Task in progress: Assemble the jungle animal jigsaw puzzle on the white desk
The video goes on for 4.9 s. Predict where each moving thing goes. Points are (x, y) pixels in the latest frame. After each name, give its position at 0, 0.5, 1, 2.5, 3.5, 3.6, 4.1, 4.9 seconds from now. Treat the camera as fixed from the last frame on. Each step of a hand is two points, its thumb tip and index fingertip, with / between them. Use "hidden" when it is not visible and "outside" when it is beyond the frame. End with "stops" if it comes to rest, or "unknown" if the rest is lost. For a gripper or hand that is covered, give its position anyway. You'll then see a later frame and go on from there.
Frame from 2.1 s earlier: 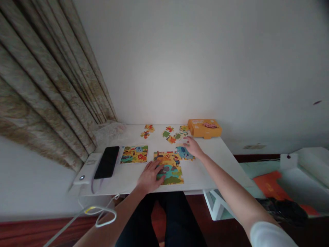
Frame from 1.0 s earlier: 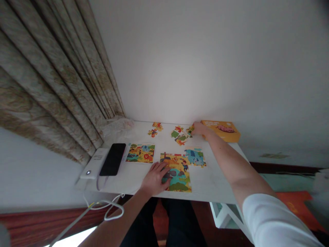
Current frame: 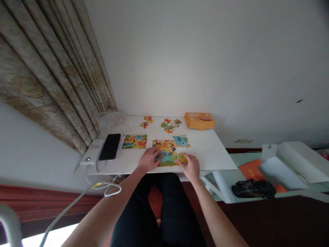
pale blue and pink puzzle piece: hidden hidden hidden (176, 127) (180, 122) (180, 123) (186, 135) (175, 153)
left hand: (160, 158)/(161, 152) (160, 158)/(162, 152) (160, 158)/(162, 153) (172, 157)/(173, 151) (173, 158)/(173, 151) (173, 158)/(173, 151) (172, 157)/(173, 151) (176, 154)/(176, 155)
right hand: (178, 160)/(181, 155) (180, 161)/(178, 156) (179, 162)/(178, 158) (174, 126)/(177, 122) (176, 123)/(179, 121) (177, 123)/(179, 121) (188, 138)/(189, 131) (176, 159)/(178, 156)

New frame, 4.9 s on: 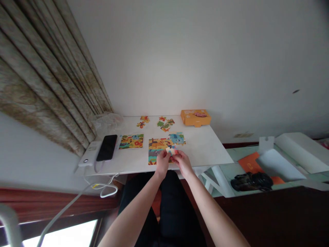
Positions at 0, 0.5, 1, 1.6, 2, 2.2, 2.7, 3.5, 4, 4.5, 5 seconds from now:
pale blue and pink puzzle piece: (171, 150) (162, 142) (165, 133) (167, 137) stops
yellow and brown patterned puzzle piece: (141, 125) (141, 125) (141, 125) (141, 125) (141, 125) (141, 125) (141, 125) (141, 125) (141, 126) (167, 129) (192, 137)
left hand: (172, 151)/(172, 153) (162, 141)/(161, 139) (165, 132)/(167, 131) (169, 140)/(170, 137) (172, 142)/(172, 136) (172, 143)/(172, 137) (153, 155)/(154, 148) stops
right hand: (172, 156)/(173, 153) (178, 143)/(179, 139) (176, 144)/(177, 141) (176, 144)/(177, 140) (176, 144)/(177, 140) (176, 144)/(177, 141) (178, 144)/(178, 140) (140, 129)/(141, 125) (142, 129)/(140, 124) (167, 129)/(168, 128) (193, 139)/(197, 135)

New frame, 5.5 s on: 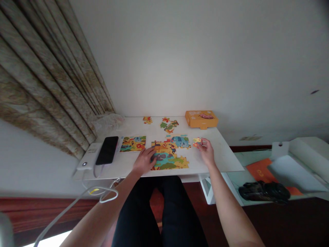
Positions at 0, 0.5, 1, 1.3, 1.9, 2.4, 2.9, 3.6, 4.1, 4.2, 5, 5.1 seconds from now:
yellow and brown patterned puzzle piece: (197, 143) (193, 151) (199, 144) stops
orange and red lion puzzle piece: (166, 120) (166, 120) (166, 120) (166, 120) (166, 120) (166, 119) (168, 116) (177, 152) (183, 158) (184, 158) (201, 151) (201, 151)
left hand: (155, 158)/(157, 152) (155, 158)/(157, 152) (155, 158)/(157, 152) (157, 149)/(159, 146) (162, 120)/(160, 118) (166, 121)/(164, 116) (166, 117)/(167, 116) (175, 152)/(174, 149) (181, 156)/(180, 154) (181, 156)/(181, 154) (161, 157)/(162, 150) (160, 159)/(161, 152)
right hand: (198, 143)/(200, 139) (194, 152)/(194, 149) (201, 145)/(198, 141) (201, 144)/(198, 142) (195, 144)/(197, 141) (195, 145)/(197, 141) (195, 144)/(197, 141) (203, 144)/(203, 144) (190, 158)/(188, 152) (190, 158)/(188, 152) (203, 152)/(204, 148) (203, 152)/(204, 147)

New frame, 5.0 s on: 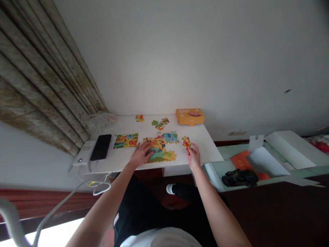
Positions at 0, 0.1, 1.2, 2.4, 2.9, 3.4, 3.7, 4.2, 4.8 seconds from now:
orange and red lion puzzle piece: (187, 146) (187, 146) (175, 147) stops
left hand: (152, 152)/(153, 146) (151, 154)/(152, 148) (149, 153)/(152, 148) (148, 153)/(151, 149) (149, 153)/(150, 148) (149, 153)/(151, 149) (149, 153)/(150, 149) (151, 151)/(153, 149) (172, 156)/(174, 150)
right hand: (188, 146)/(190, 143) (188, 146)/(191, 143) (178, 146)/(176, 144) (177, 150)/(175, 146) (178, 150)/(178, 146) (178, 152)/(175, 143) (177, 150)/(177, 142) (177, 150)/(175, 147) (176, 149)/(174, 147)

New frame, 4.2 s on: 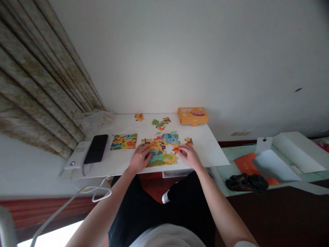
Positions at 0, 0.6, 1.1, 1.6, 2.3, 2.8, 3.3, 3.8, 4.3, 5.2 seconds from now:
yellow and brown patterned puzzle piece: (189, 141) (189, 141) (189, 141) (189, 141) (189, 141) (189, 142) (189, 144) (186, 147) stops
left hand: (151, 154)/(154, 151) (174, 159)/(176, 153) (175, 161)/(176, 153) (175, 162)/(177, 154) (174, 164)/(175, 155) (172, 165)/(172, 156) (183, 161)/(181, 153) (181, 161)/(181, 153) (181, 161)/(181, 153) (142, 119)/(136, 116)
right hand: (179, 152)/(177, 150) (179, 151)/(176, 149) (179, 151)/(176, 150) (179, 152)/(176, 149) (179, 151)/(177, 148) (191, 146)/(191, 139) (188, 147)/(187, 138) (185, 150)/(184, 145) (184, 149)/(182, 145) (188, 143)/(188, 141)

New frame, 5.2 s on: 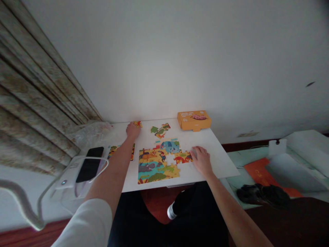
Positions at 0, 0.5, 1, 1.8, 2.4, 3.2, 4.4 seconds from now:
yellow and red puzzle piece: (137, 124) (137, 123) (160, 142) (167, 161) (173, 164) (176, 170) (167, 161)
left hand: (140, 127)/(134, 123) (140, 125)/(134, 121) (160, 147)/(158, 136) (168, 164)/(171, 159) (177, 166)/(179, 155) (175, 172)/(177, 158) (169, 163)/(168, 153)
right hand: (191, 151)/(191, 148) (190, 151)/(191, 149) (190, 152)/(191, 149) (191, 151)/(191, 150) (190, 157)/(190, 154) (179, 167)/(178, 160) (189, 155)/(188, 153)

